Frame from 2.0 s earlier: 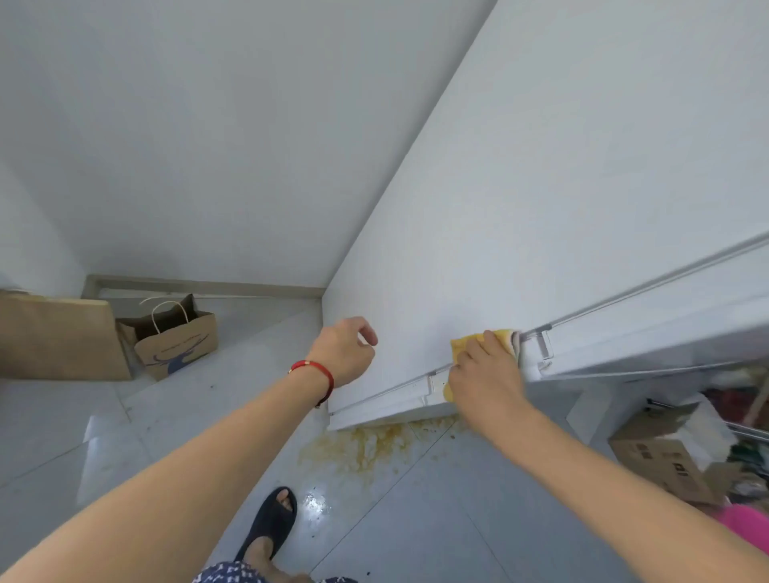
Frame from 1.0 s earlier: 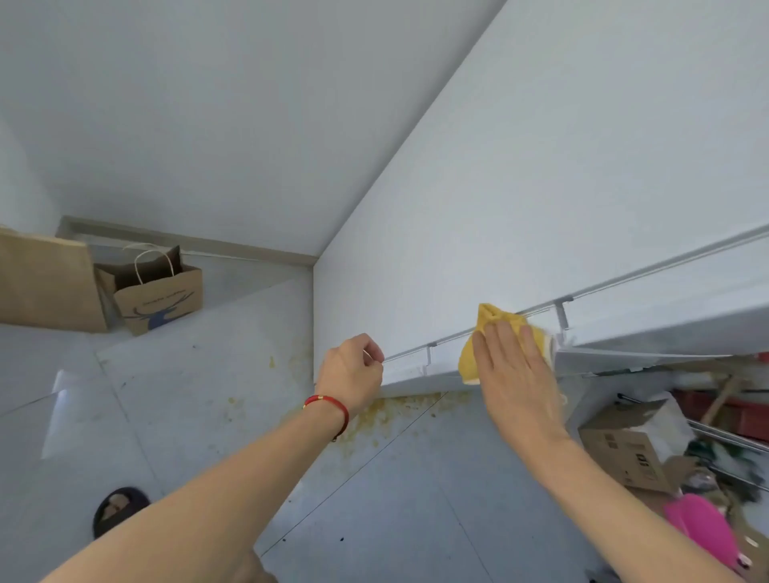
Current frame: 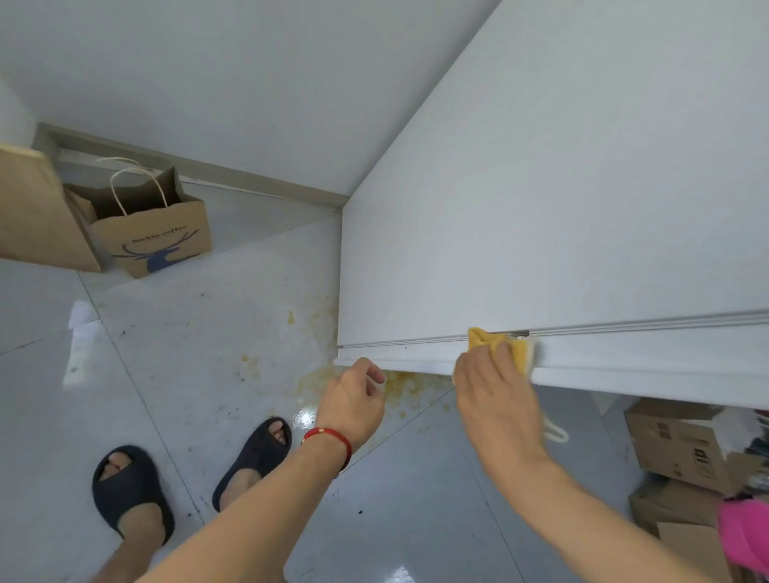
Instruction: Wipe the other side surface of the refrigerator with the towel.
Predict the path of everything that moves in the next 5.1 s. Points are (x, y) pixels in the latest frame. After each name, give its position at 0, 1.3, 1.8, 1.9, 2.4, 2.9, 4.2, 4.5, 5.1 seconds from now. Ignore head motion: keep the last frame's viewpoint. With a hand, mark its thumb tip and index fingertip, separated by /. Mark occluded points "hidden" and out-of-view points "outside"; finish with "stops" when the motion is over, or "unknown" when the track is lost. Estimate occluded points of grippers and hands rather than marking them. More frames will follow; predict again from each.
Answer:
yellow towel with white trim: (499, 352) (381, 358) (372, 356) (363, 358) (372, 354) (366, 357) (390, 353) (348, 350) (287, 304)
left hand: (366, 385)/(381, 382) (319, 367)/(346, 337) (343, 325)/(365, 319) (334, 332)/(356, 322) (320, 339)/(349, 318) (305, 328)/(325, 317) (318, 324)/(333, 308) (293, 323)/(301, 316) (267, 290)/(272, 290)
right hand: (488, 388)/(476, 355) (378, 381)/(388, 358) (361, 371)/(369, 359) (357, 378)/(362, 362) (359, 362)/(367, 346) (359, 370)/(361, 355) (373, 358)/(380, 348) (336, 366)/(342, 358) (293, 299)/(284, 291)

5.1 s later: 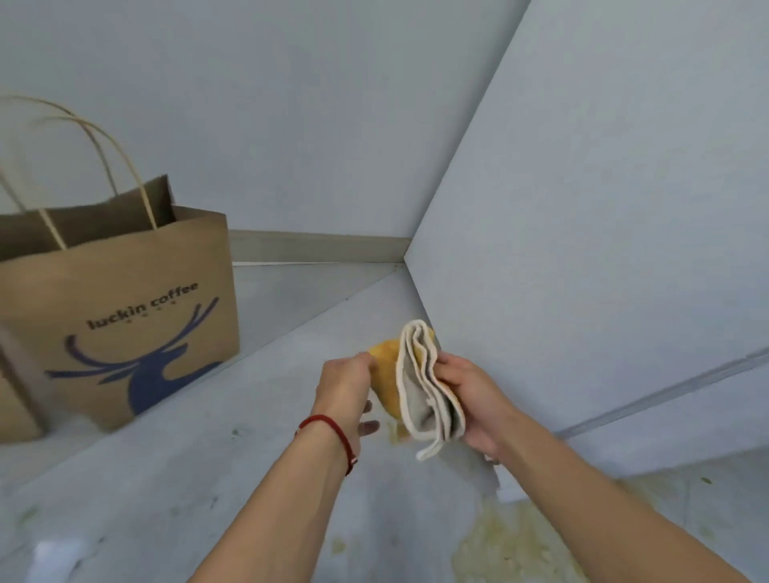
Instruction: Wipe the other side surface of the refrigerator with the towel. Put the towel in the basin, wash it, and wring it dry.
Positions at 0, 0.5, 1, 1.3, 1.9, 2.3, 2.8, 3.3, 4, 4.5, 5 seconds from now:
yellow towel with white trim: (413, 382) (238, 244) hidden hidden hidden hidden hidden hidden hidden hidden hidden
left hand: (370, 362)/(375, 363) (153, 184)/(186, 192) unknown
right hand: (422, 366)/(399, 358) (259, 214)/(237, 224) unknown

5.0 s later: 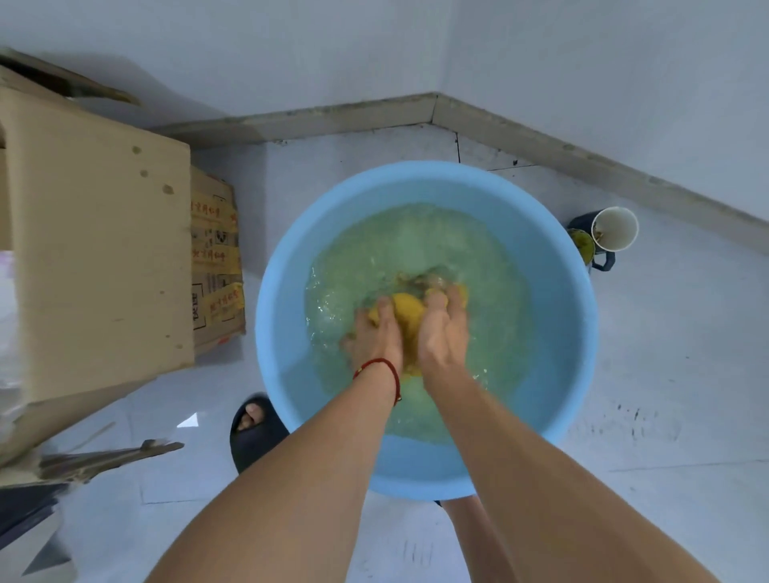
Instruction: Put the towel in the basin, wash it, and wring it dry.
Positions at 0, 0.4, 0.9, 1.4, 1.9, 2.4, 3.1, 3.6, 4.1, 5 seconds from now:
yellow towel with white trim: (408, 320) (415, 326) (414, 308) (409, 321) (424, 345) (397, 387) (506, 494) (416, 383) (475, 486) (540, 519)
left hand: (383, 297)/(375, 309) (400, 298)/(384, 298) (394, 313)/(401, 320) (391, 299)/(408, 324) (414, 321)/(404, 340) (361, 500)/(428, 383) (489, 436)/(508, 431) (413, 445)/(406, 434) (434, 405)/(457, 383) (506, 367)/(500, 392)
right hand: (432, 294)/(429, 282) (438, 275)/(454, 272) (406, 279)/(408, 299) (418, 308)/(413, 297) (452, 300)/(455, 309) (436, 396)/(439, 362) (575, 361)/(357, 425) (448, 389)/(448, 357) (475, 458)/(344, 458) (595, 408)/(355, 475)

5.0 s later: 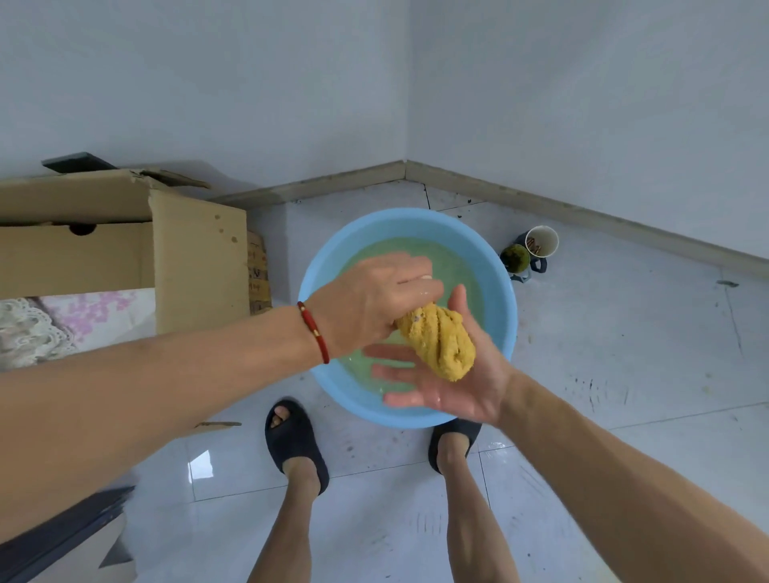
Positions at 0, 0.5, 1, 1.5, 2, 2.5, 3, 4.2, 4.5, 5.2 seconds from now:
yellow towel with white trim: (436, 338) (411, 325) (416, 341) (418, 378) (422, 352) (413, 334) (384, 339) hidden hidden hidden
left hand: (417, 281)/(420, 297) (382, 310)/(393, 313) (382, 339)/(387, 343) (420, 312)/(413, 323) (393, 359)/(395, 358) (412, 368)/(405, 360) (370, 349)/(395, 284) unknown
right hand: (442, 286)/(365, 335) (412, 354)/(418, 349) (416, 370)/(417, 358) (390, 419)/(377, 390) (433, 359)/(418, 349) (432, 324)/(411, 300) (404, 358)/(405, 374) unknown

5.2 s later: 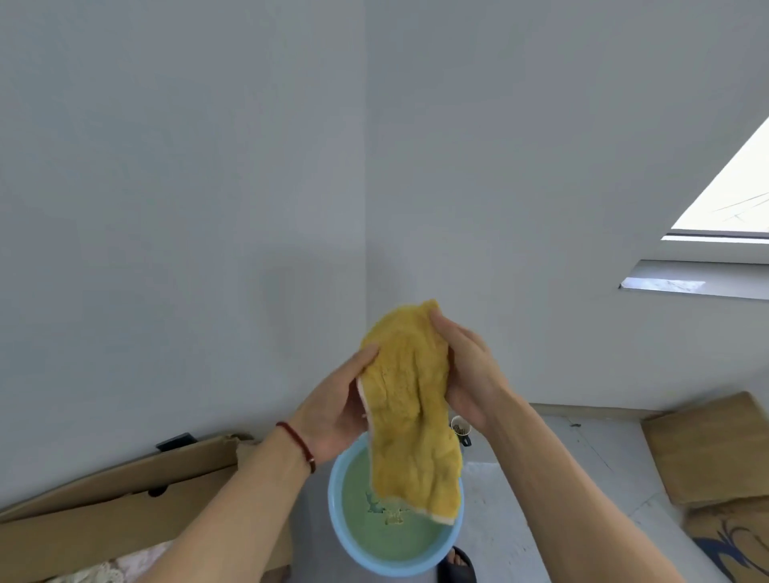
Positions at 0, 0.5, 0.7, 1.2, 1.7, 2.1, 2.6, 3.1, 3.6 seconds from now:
yellow towel with white trim: (410, 409) (407, 456) (400, 434) (440, 424) (471, 503) (466, 490) (462, 483) (453, 497) (458, 489)
left hand: (382, 343)/(408, 365) (378, 395)/(380, 402) (374, 386)/(368, 395) (415, 409)/(413, 402) (465, 475)/(455, 474) (452, 510)/(433, 478) (464, 485)/(454, 477) (446, 490)/(436, 485) (462, 508)/(452, 479)
right hand: (430, 315)/(405, 328) (427, 399)/(438, 405) (420, 425)/(438, 389) (472, 415)/(472, 410) (484, 499)/(487, 480) (475, 497)/(480, 479) (466, 491)/(465, 478) (463, 492)/(468, 488) (469, 500)/(468, 483)

